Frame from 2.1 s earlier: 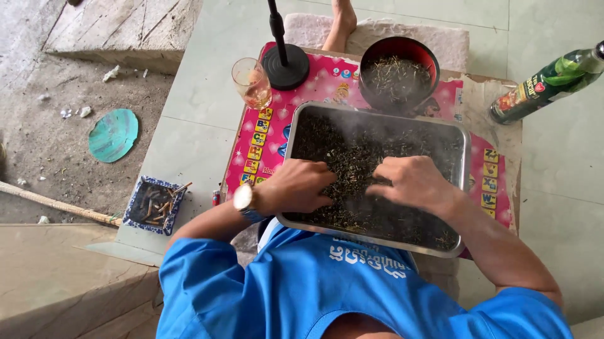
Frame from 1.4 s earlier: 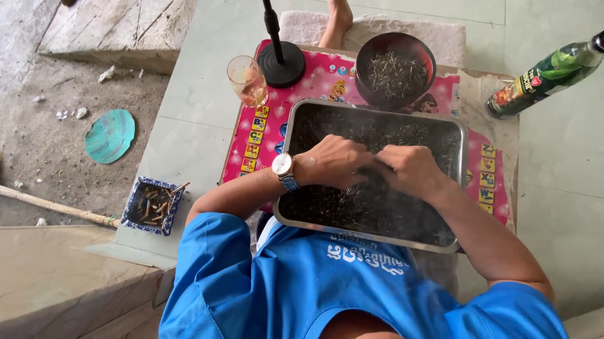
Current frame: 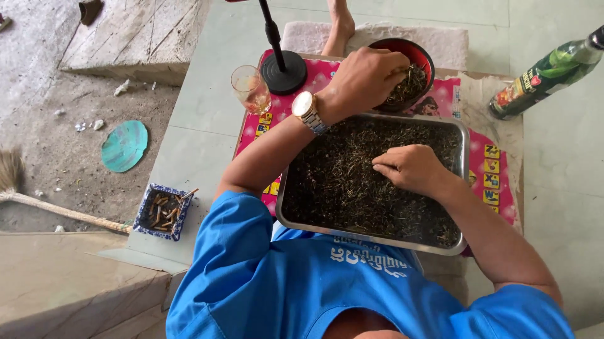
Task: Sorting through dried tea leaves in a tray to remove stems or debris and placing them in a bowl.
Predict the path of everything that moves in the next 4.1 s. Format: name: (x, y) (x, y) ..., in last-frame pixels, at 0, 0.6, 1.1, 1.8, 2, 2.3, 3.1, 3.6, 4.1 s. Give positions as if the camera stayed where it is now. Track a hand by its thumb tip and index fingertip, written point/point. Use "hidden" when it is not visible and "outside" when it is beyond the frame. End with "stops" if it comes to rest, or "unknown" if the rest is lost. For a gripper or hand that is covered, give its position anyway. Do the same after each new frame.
left hand: (403, 75)/(405, 69) (359, 164)/(361, 159) (366, 157)/(363, 153) (367, 144)/(366, 139) (348, 171)/(352, 163) (365, 162)/(364, 160) (368, 152)/(365, 148) (368, 160)/(362, 156) (361, 163)/(356, 160)

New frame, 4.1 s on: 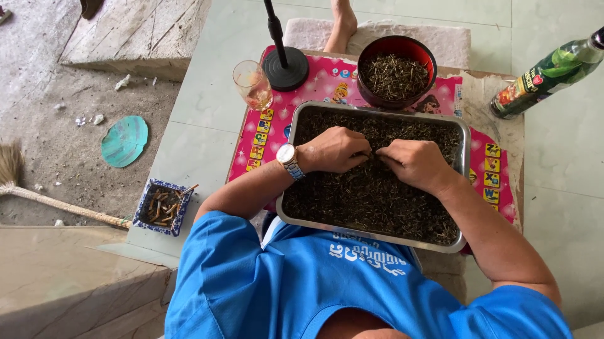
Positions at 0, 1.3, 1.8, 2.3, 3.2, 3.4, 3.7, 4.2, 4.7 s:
left hand: (364, 159)/(359, 155) (378, 118)/(372, 113) (362, 159)/(364, 150) (367, 159)/(361, 150) (358, 162)/(358, 153) (359, 163)/(358, 158) (367, 154)/(364, 151) (368, 156)/(362, 153) (400, 81)/(397, 81)
right hand: (382, 157)/(382, 155) (377, 175)/(382, 159) (381, 160)/(382, 155) (382, 157)/(383, 154) (379, 171)/(384, 162) (381, 160)/(382, 157) (376, 171)/(381, 161) (378, 171)/(382, 162) (381, 163)/(376, 147)

